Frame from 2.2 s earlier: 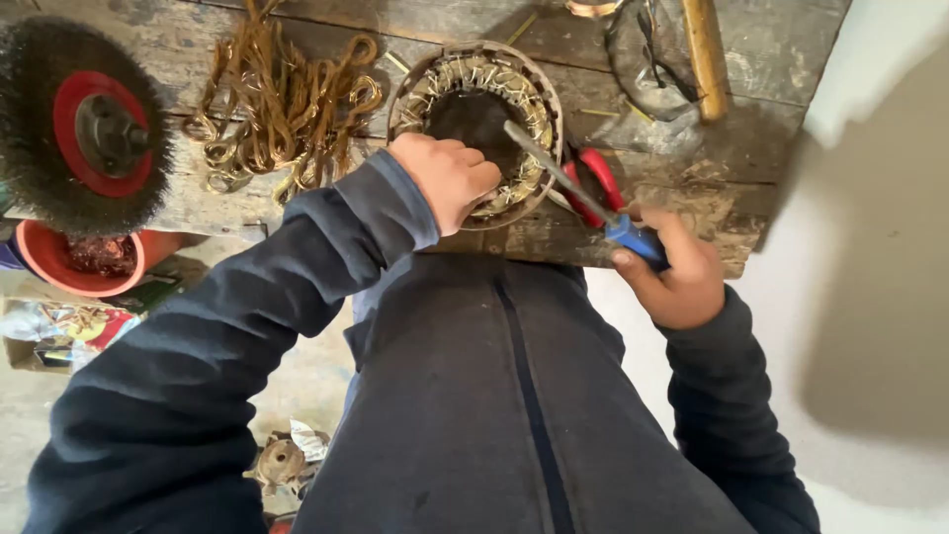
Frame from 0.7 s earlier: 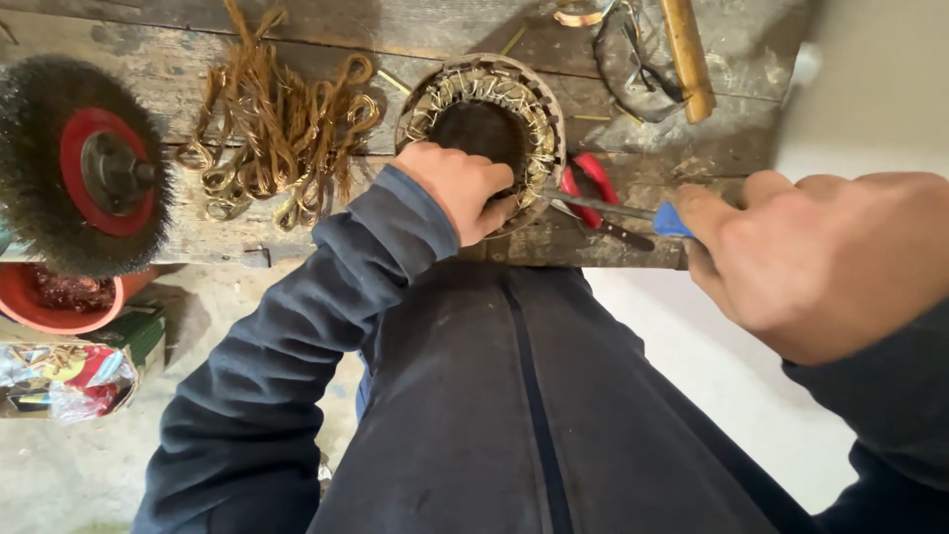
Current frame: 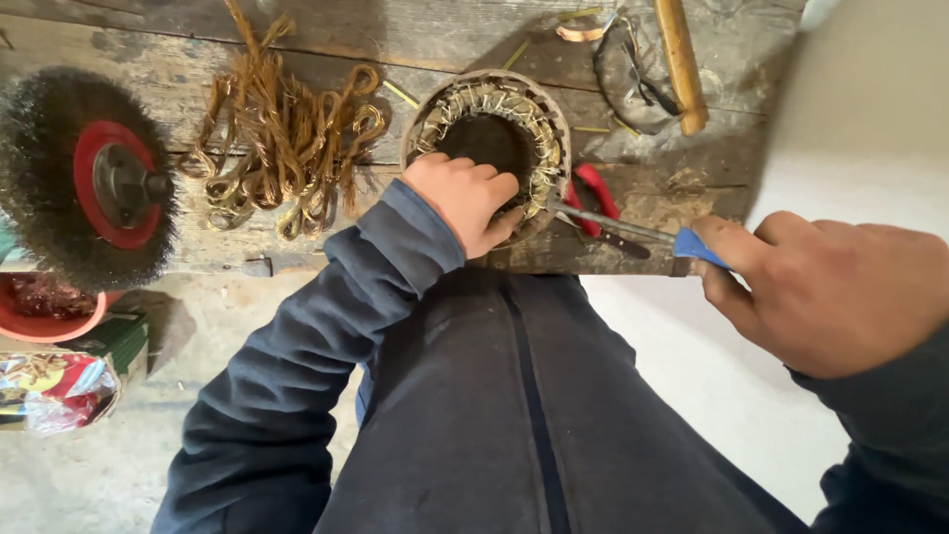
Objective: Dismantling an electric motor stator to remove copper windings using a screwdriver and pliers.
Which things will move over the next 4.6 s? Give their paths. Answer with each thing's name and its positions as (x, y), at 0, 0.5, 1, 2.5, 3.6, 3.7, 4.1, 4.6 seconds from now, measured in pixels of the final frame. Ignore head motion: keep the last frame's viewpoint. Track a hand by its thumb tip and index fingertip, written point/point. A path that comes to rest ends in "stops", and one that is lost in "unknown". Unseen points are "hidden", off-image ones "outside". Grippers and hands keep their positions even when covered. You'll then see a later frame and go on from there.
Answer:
round metal motor stator: (486, 159) (486, 156) (487, 160) (480, 140) (498, 150) stops
blue-handled screwdriver: (660, 237) (647, 236) (660, 241) (626, 256) (655, 248) (656, 248) (662, 235) (652, 255)
left hand: (518, 212)/(493, 198) (518, 211)/(489, 199) (519, 210)/(493, 196) (488, 233)/(504, 216) (518, 216)/(510, 198) (514, 216)/(515, 193) (512, 207)/(522, 190) (517, 207)/(520, 192)
right hand: (708, 275)/(713, 231) (704, 265)/(711, 227) (710, 276)/(709, 230) (649, 277)/(646, 240) (695, 279)/(704, 233) (699, 277)/(705, 229) (702, 259)/(710, 215) (686, 292)/(695, 251)

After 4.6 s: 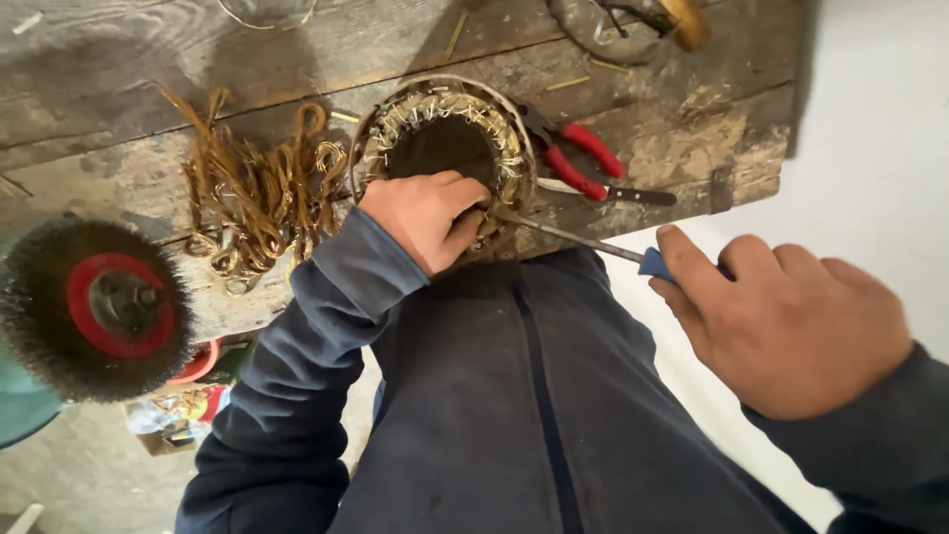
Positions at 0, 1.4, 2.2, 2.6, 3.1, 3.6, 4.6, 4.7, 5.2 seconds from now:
round metal motor stator: (442, 168) (446, 166) (457, 189) (451, 186) (438, 190) (445, 207) (484, 215) (482, 214) (455, 248)
blue-handled screwdriver: (620, 252) (641, 245) (670, 193) (630, 193) (607, 184) (605, 162) (557, 216) (554, 223) (557, 193)
left hand: (478, 221)/(477, 202) (458, 216)/(469, 197) (455, 269)/(461, 250) (431, 261)/(451, 254) (454, 262)/(456, 221) (475, 247)/(465, 242) (456, 265)/(463, 244) (464, 271)/(461, 255) (530, 285)/(493, 288)
right hand: (664, 287)/(668, 236) (691, 282)/(702, 234) (654, 244)/(648, 261) (623, 232)/(630, 247) (612, 229)/(614, 225) (624, 208)/(616, 201) (577, 285)/(554, 204) (578, 289)/(557, 201) (574, 265)/(556, 193)

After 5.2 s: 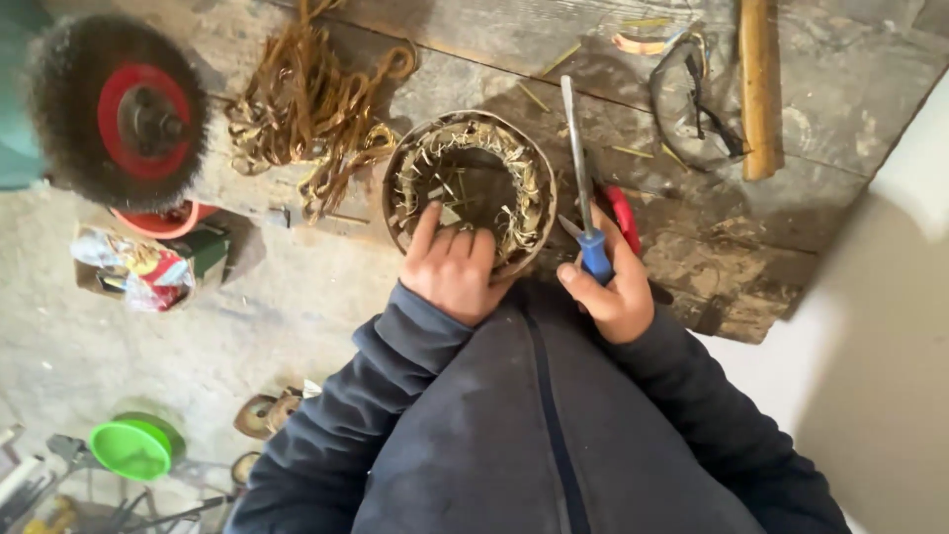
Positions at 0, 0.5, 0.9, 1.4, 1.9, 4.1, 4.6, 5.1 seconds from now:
round metal motor stator: (469, 196) (476, 203) (461, 215) (463, 217) (477, 218) (487, 208) (497, 211) (467, 205)
blue-handled screwdriver: (584, 200) (638, 200) (613, 262) (617, 255) (558, 244) (745, 135) (746, 129) (674, 186)
left hand: (517, 268)/(482, 250) (451, 262)/(442, 243) (453, 272)/(454, 249) (447, 272)/(457, 255) (466, 286)/(466, 265) (482, 269)/(472, 265) (488, 271)/(474, 264) (433, 281)/(425, 248)
right hand: (565, 271)/(583, 203) (636, 276)/(656, 242) (655, 297)/(677, 257) (655, 308)/(660, 259) (597, 302)/(595, 247) (794, 166)/(845, 114) (800, 146)/(869, 90) (718, 220)/(792, 190)

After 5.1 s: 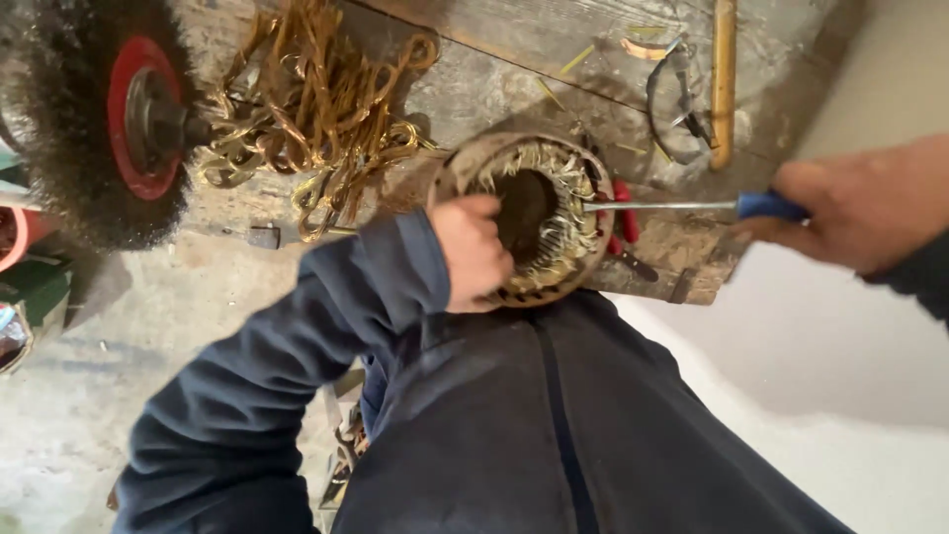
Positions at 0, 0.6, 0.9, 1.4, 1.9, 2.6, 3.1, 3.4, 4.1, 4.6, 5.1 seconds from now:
round metal motor stator: (522, 220) (514, 204) (523, 200) (523, 200) (525, 205) (545, 218) (556, 225) (553, 229) (546, 237) stops
blue-handled screwdriver: (704, 206) (659, 277) (663, 283) (664, 272) (674, 290) (681, 295) (662, 271) (658, 270) (694, 282) (707, 311) (679, 300)
left hand: (485, 300)/(474, 265) (524, 195)/(517, 104) (498, 178)/(518, 120) (496, 181)/(519, 118) (503, 187)/(520, 120) (517, 196)/(533, 126) (559, 241)/(572, 138) (552, 246)/(575, 141) (541, 240)/(580, 147) (550, 196)/(575, 142) (550, 198)/(570, 141)
right hand: (747, 238)/(811, 217) (688, 329)/(731, 309) (688, 316)/(742, 310) (700, 308)/(733, 286) (713, 326)/(759, 322) (702, 334)/(721, 301) (683, 300)/(694, 270) (680, 298)/(688, 265) (718, 315)/(732, 286) (745, 345)/(752, 316) (724, 338)/(731, 308)

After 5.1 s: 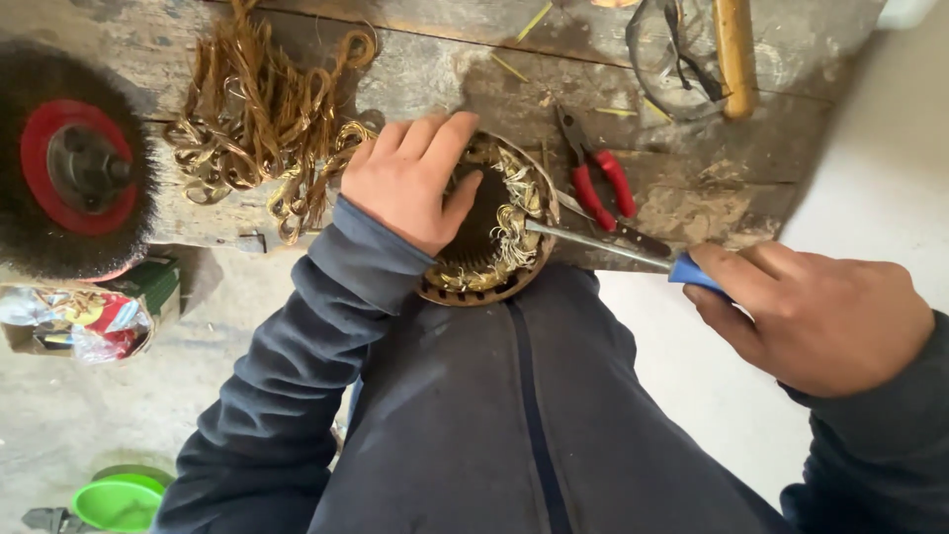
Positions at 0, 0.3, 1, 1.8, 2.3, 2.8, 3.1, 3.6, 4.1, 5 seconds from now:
blue-handled screwdriver: (641, 258) (648, 253) (650, 257) (639, 259) (626, 262) (629, 256) (649, 265) (625, 258) (605, 243) (675, 210)
left hand: (474, 173)/(470, 111) (470, 167)/(468, 113) (472, 186)/(463, 127) (475, 178)/(465, 118) (474, 178)/(464, 117) (470, 177)/(464, 119) (471, 182)/(465, 125) (473, 178)/(461, 122) (474, 175)/(464, 119) (584, 232)/(556, 201)
right hand: (694, 295)/(702, 259) (704, 288)/(699, 240) (702, 281)/(695, 238) (684, 296)/(698, 259) (665, 303)/(675, 252) (668, 285)/(671, 248) (691, 302)/(696, 250) (663, 291)/(669, 245) (638, 266)/(651, 233) (677, 236)/(705, 228)

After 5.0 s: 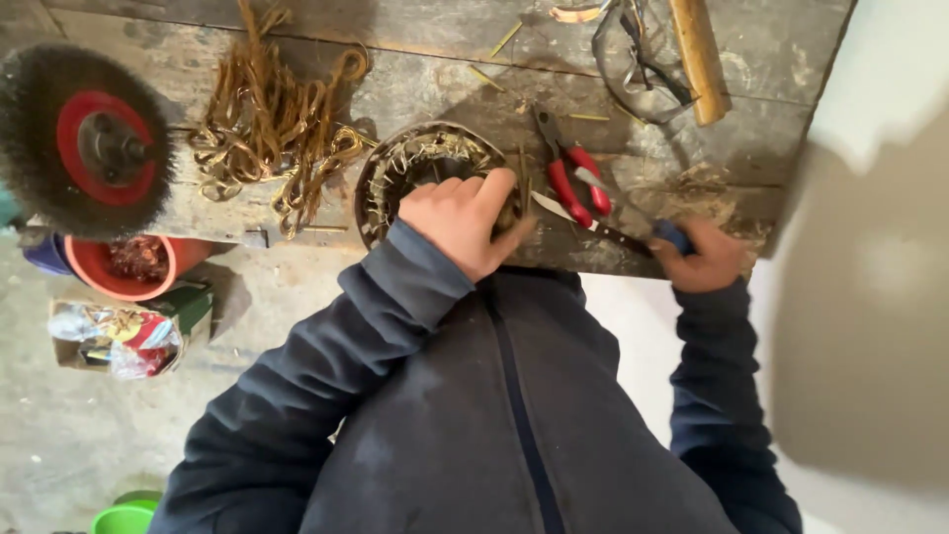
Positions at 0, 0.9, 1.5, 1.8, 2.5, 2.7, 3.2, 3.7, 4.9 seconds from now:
round metal motor stator: (436, 196) (435, 215) (435, 215) (435, 215) (435, 215) (435, 215) (435, 215) (435, 215) (434, 223)
blue-handled screwdriver: (641, 215) (632, 176) (631, 164) (631, 164) (631, 164) (631, 164) (631, 164) (631, 164) (683, 201)
small bundle of copper wire: (513, 200) (431, 320) (473, 345) (452, 372) (344, 327) (305, 355) (294, 304) hidden hidden
left hand: (529, 216)/(502, 186) (404, 329)/(399, 307) (452, 342)/(451, 310) (429, 405)/(424, 428) (332, 345)/(328, 345) (294, 352)/(284, 387) (275, 293)/(277, 276) (271, 226)/(270, 224) (381, 292)/(386, 243)
right hand: (645, 241)/(672, 234) (643, 200)/(665, 186) (464, 358)/(482, 317) (457, 385)/(467, 391) (336, 342)/(375, 331) (334, 318)/(360, 354) (293, 331)/(326, 296) (401, 297)/(397, 295) (676, 234)/(688, 217)

